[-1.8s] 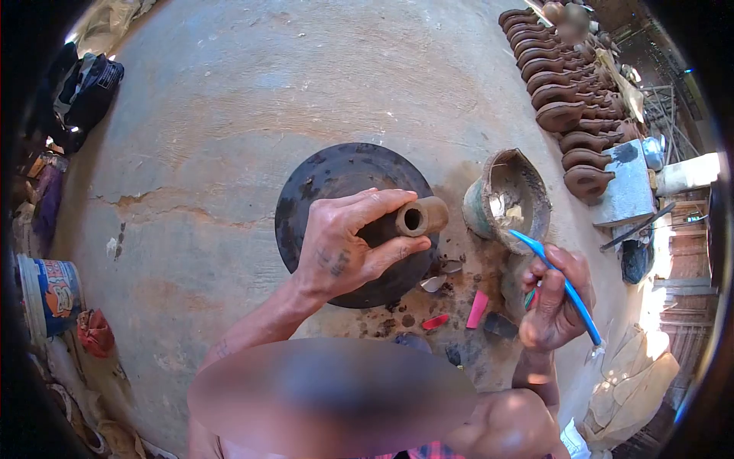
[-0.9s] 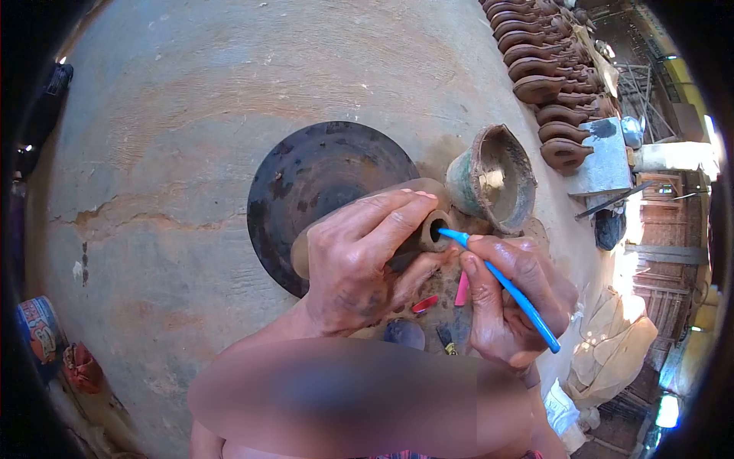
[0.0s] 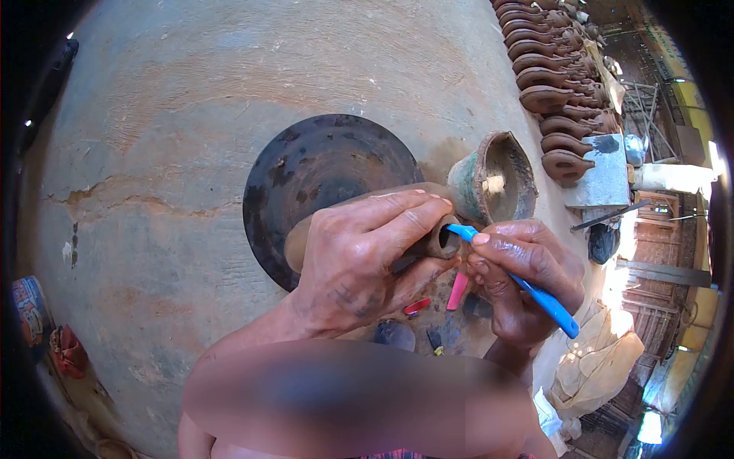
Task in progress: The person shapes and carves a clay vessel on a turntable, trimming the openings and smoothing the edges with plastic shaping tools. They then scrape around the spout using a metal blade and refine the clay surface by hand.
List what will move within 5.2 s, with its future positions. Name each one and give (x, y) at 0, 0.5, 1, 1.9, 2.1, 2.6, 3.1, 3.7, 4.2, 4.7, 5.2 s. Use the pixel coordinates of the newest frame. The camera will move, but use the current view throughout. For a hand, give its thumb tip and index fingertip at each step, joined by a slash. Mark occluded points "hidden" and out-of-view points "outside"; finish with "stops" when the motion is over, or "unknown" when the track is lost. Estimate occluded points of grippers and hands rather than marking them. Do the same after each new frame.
brown clay vessel with spout and two holes: (384, 224) (386, 238) (361, 224) (361, 227) (365, 228) (364, 217) (362, 209) (364, 222) (370, 232) (370, 210) (370, 210)
round black turntable: (334, 207) (334, 203) (334, 205) (335, 204) (335, 205) (335, 207) (336, 208) (341, 209) (361, 222) (351, 214) (347, 214)
blue plastic shaping tool: (518, 278) (514, 276) (512, 262) (504, 243) (506, 238) (504, 218) (509, 185) (559, 262) (483, 305) (454, 340) (454, 340)
left hand: (436, 244)/(433, 201) (381, 223)/(372, 185) (418, 258)/(408, 226) (381, 225)/(365, 199) (373, 214)/(357, 192) (362, 189)/(345, 175) (356, 178)/(339, 170) (375, 226)/(348, 212) (433, 260)/(399, 243) (219, 224)/(199, 194) (263, 248)/(262, 247)
right hand: (467, 253)/(478, 233) (457, 255)/(461, 243) (465, 232)/(475, 223) (445, 219)/(456, 207) (447, 215)/(453, 202) (437, 205)/(444, 191) (435, 209)/(439, 191) (540, 257)/(530, 258) (468, 308)/(471, 312) (516, 284)/(514, 277) (530, 190)/(528, 191)

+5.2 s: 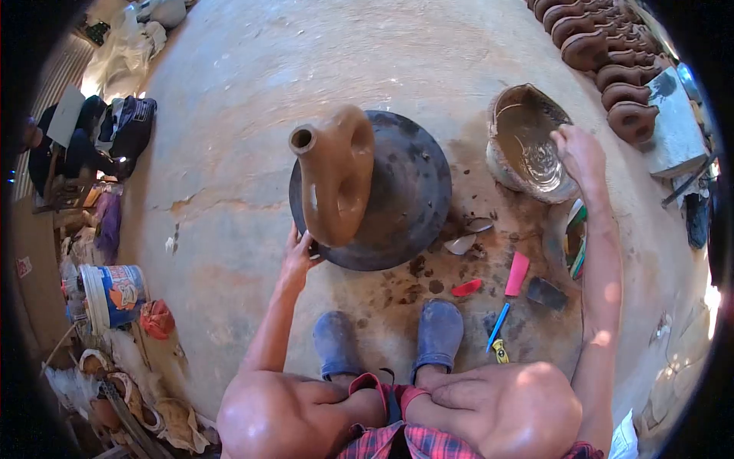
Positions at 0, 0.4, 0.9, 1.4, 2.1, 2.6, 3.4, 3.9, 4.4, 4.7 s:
left hand: (305, 224)/(311, 226) (301, 209)/(299, 202) (298, 204)/(297, 193) (296, 203)/(298, 194) (300, 201)/(297, 193) (299, 201)/(295, 192) (298, 203)/(293, 193) stops
right hand: (559, 136)/(561, 139) (417, 225)/(390, 204) (383, 206)/(342, 189) (338, 230)/(321, 192) (334, 225)/(322, 194) (332, 218)/(324, 196) (339, 222)/(324, 200) (359, 195)/(359, 192) (363, 205)/(338, 185) (330, 226)/(317, 191)

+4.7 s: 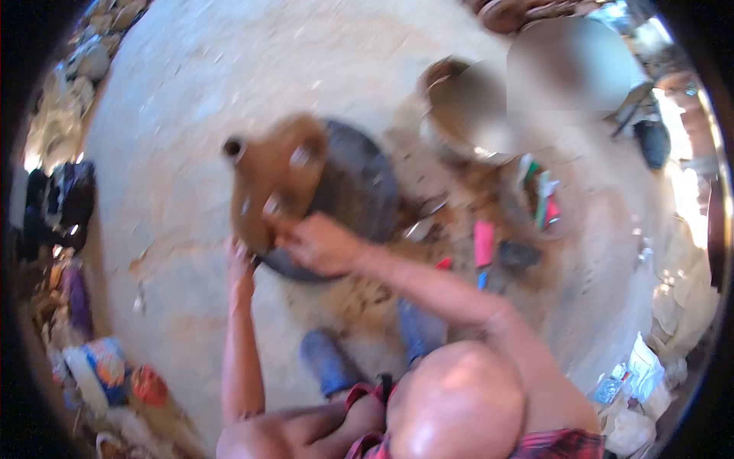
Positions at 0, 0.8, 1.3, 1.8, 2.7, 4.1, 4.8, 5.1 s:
brown clay vessel with spout and two holes: (275, 178) (275, 178) (275, 178) (287, 197) (302, 191) (308, 193) (314, 185) (320, 180)
round black turntable: (321, 200) (317, 198) (316, 198) (311, 200) (315, 200) (306, 203) stops
left hand: (248, 235)/(244, 221) (248, 233)/(240, 220) (246, 230)/(244, 219) (302, 271)/(296, 262) (267, 248)/(267, 241) (289, 260)/(278, 253) (291, 263)/(265, 256) (290, 265)/(265, 255)
right hand: (283, 245)/(262, 212) (275, 234)/(263, 197) (271, 258)/(279, 218) (349, 212)/(350, 208) (317, 237)/(333, 179) (341, 157)/(365, 123) (349, 160)/(366, 131) (347, 165)/(356, 145)

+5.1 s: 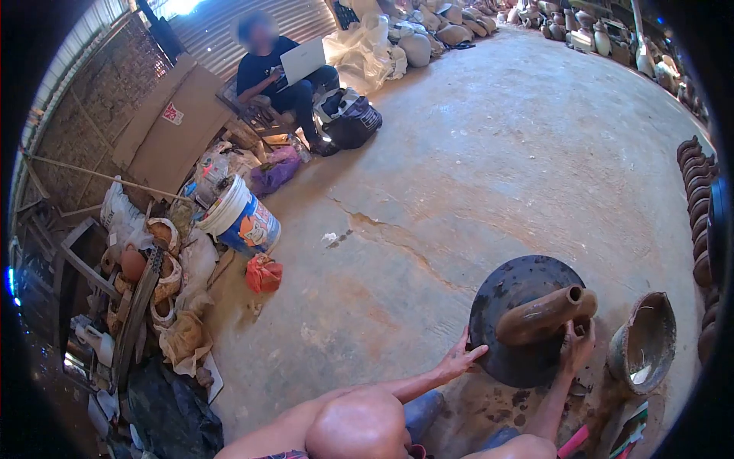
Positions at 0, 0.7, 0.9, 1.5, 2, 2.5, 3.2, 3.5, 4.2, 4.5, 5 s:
right hand: (569, 321)/(581, 313) (576, 320)/(608, 311) (565, 320)/(593, 312) (586, 328)/(606, 320) (649, 358)/(647, 351) (555, 348)/(568, 328) (554, 349)/(562, 336) (568, 325)/(600, 321) (580, 320)/(619, 305) (572, 322)/(606, 307) (561, 342)/(573, 324)

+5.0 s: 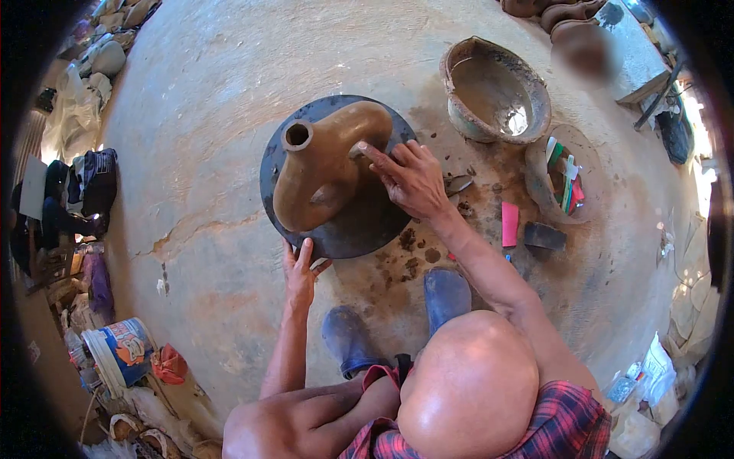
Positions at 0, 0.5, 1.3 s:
right hand: (375, 173)/(368, 147) (363, 189)/(356, 151) (321, 255)/(314, 199)

